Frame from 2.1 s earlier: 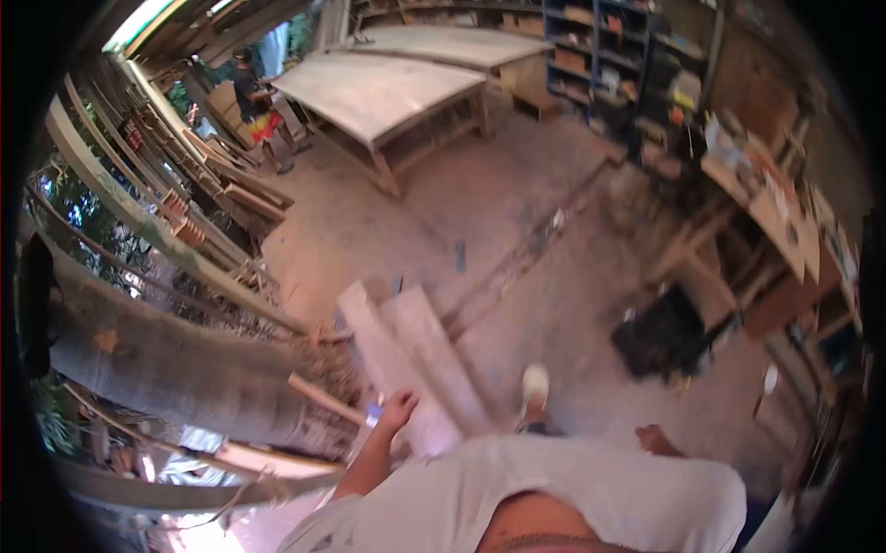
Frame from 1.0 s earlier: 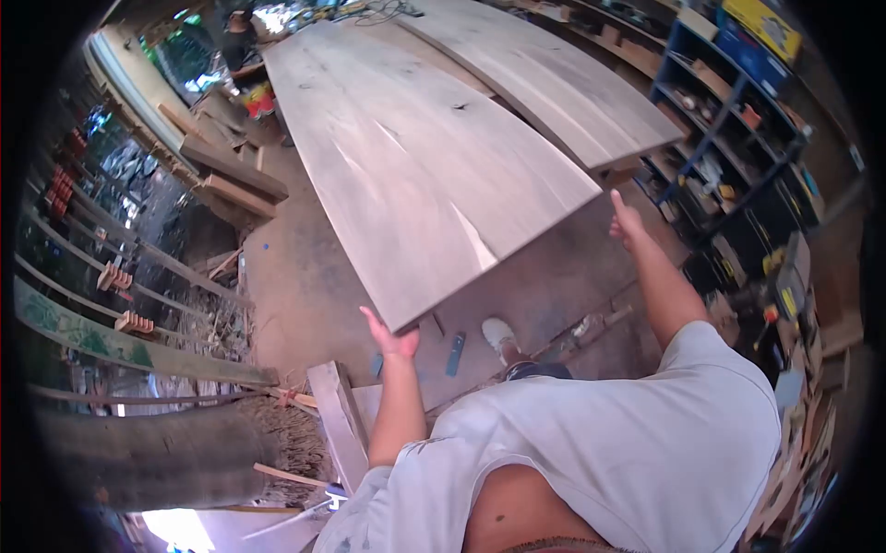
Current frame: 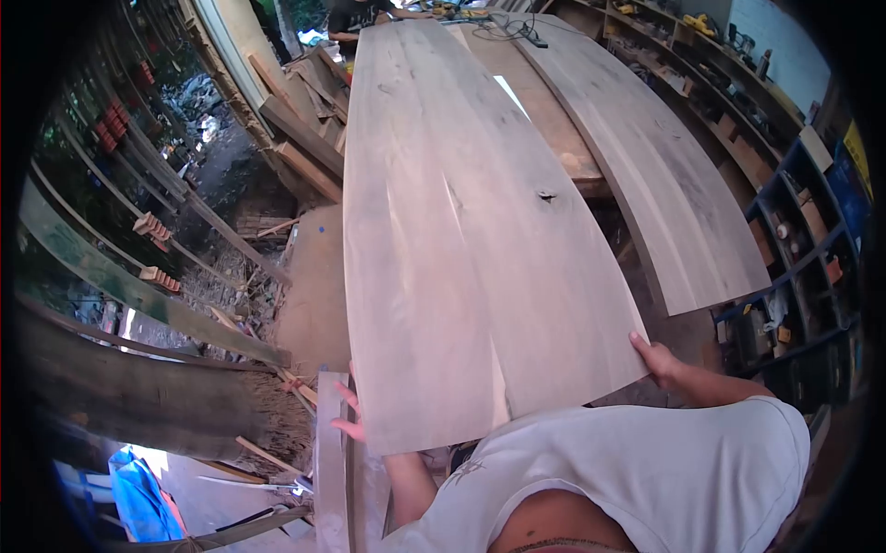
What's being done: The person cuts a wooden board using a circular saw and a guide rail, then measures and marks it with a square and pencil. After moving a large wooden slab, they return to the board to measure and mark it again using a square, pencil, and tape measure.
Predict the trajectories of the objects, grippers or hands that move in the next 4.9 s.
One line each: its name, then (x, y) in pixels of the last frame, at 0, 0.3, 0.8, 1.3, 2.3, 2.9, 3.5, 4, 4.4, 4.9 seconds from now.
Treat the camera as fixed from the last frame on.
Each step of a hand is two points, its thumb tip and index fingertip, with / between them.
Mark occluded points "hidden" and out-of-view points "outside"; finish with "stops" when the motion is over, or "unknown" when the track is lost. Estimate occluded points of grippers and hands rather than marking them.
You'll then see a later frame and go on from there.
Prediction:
large wooden slab: (457, 214) (417, 232) (300, 285) (335, 330) (617, 287) (665, 303) (622, 237) (573, 224) (547, 284) (537, 289)
left hand: (329, 422)/(337, 380) (259, 456)/(255, 414) (165, 545)/(143, 524) unknown
right hand: (632, 332)/(628, 353) (613, 350)/(602, 370) (525, 404)/(508, 418) (562, 433)/(534, 444) (583, 431)/(561, 455) (676, 520)/(683, 438) outside/(787, 514) unknown

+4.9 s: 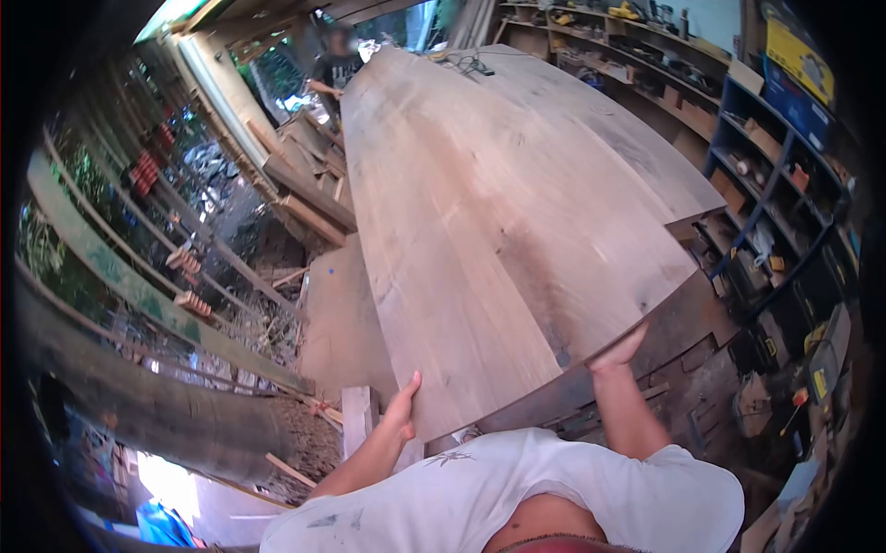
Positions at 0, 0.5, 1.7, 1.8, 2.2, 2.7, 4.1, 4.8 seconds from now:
left hand: (419, 372)/(432, 381) (415, 358)/(417, 368) (420, 349)/(418, 358) (419, 354)/(419, 363) (426, 397)/(433, 403) (440, 549)/(434, 552) outside unknown
right hand: (656, 305)/(617, 273) (622, 315)/(597, 292) (605, 322)/(582, 315) (603, 327)/(580, 326) (620, 388)/(607, 394) (599, 393)/(595, 393) outside unknown

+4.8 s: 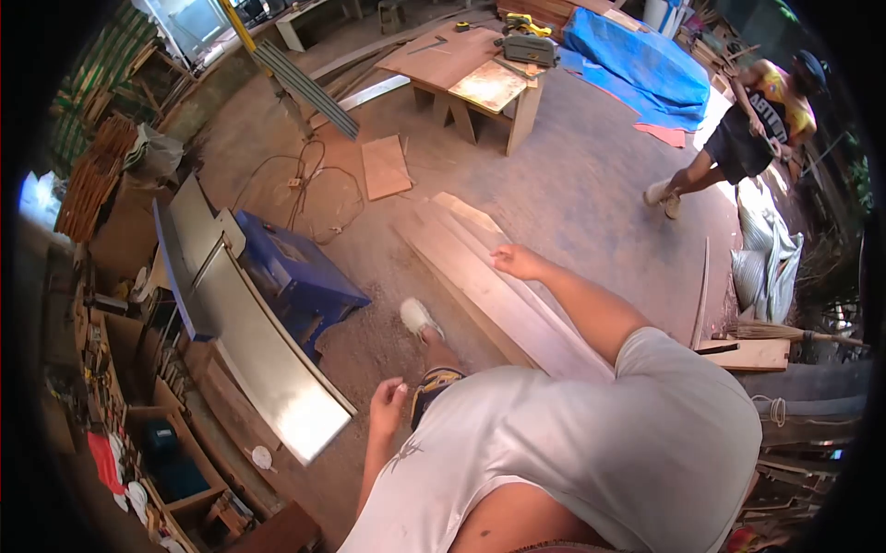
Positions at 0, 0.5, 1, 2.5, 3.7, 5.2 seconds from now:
metal try square: (431, 43) (431, 43) (431, 43) (431, 43) (440, 45) (450, 40)
left hand: (404, 387)/(402, 380) (303, 201)/(305, 199) (288, 155)/(289, 159) (370, 30)/(369, 32) (441, 40)/(449, 39) (412, 32)/(415, 35)
right hand: (494, 263)/(497, 256) (504, 227)/(515, 235) (375, 123)/(380, 125) (407, 40)/(410, 48) (429, 47)/(430, 50) (286, 75)/(281, 80)

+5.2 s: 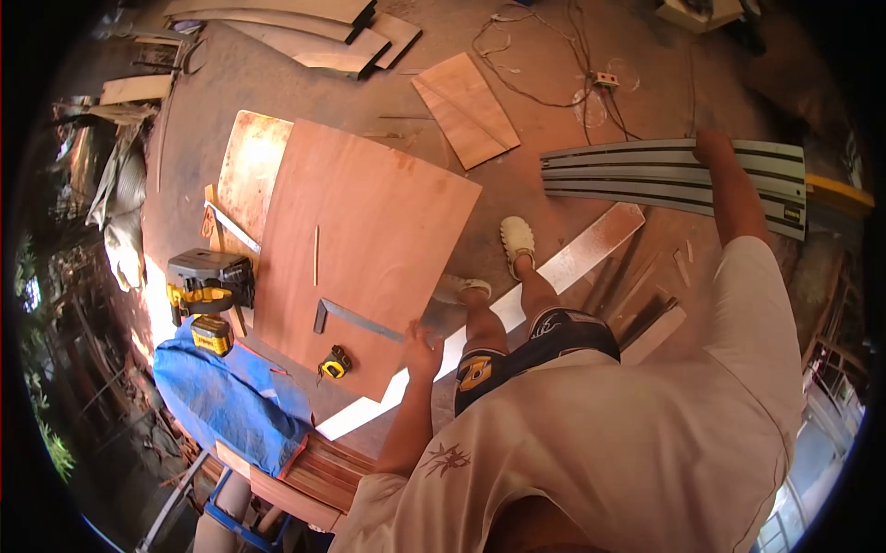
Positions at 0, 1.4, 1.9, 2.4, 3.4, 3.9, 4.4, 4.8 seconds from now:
aluminium guide rail with black stripes: (678, 180) (360, 186) (336, 161) (326, 146) (319, 137) (320, 138) stops
left hand: (440, 339)/(430, 330) (278, 187)/(283, 190) (291, 176)/(275, 183) stops
right hand: (700, 141)/(703, 133) (449, 188)/(465, 191) (457, 183)/(478, 185) (468, 190)/(490, 193) (473, 187)/(495, 198) stops

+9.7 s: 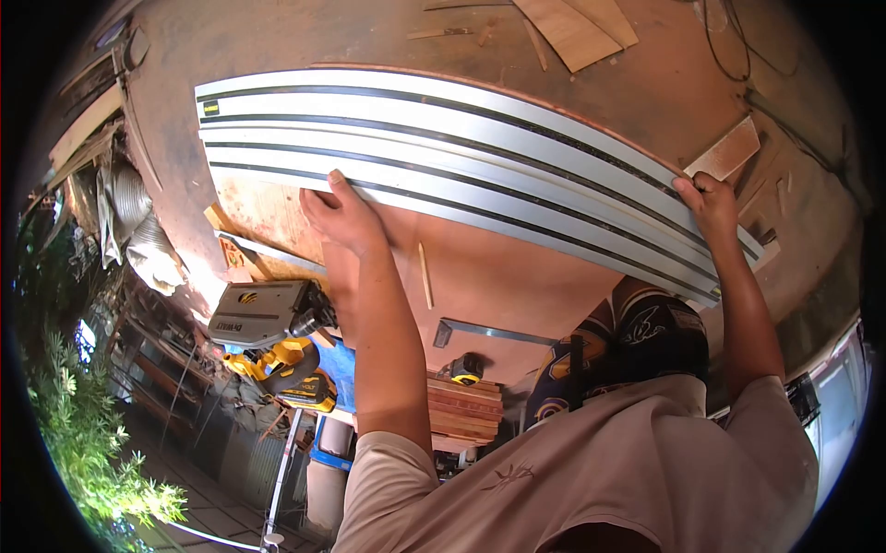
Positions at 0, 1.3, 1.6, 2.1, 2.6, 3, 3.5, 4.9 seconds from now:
aluminium guide rail with black stripes: (478, 155) (456, 136) (478, 142) (474, 160) (474, 160) (474, 160) (474, 160) (504, 180)
yellow and black circular saw: (274, 343) (274, 343) (274, 343) (274, 343) (274, 343) (277, 345) (271, 341) (662, 359)
left hand: (333, 175)/(313, 184) (330, 181)/(300, 193) (325, 191)/(289, 203) (419, 313)/(376, 318) (419, 345)/(378, 347) (425, 345)/(382, 335) unknown
right hand: (672, 180)/(694, 196) (436, 234)/(417, 184) (466, 293)/(442, 248) (644, 364)/(638, 346) (551, 393)/(554, 379) (297, 390)/(275, 359) (265, 385)/(258, 373) (693, 425)/(691, 393)

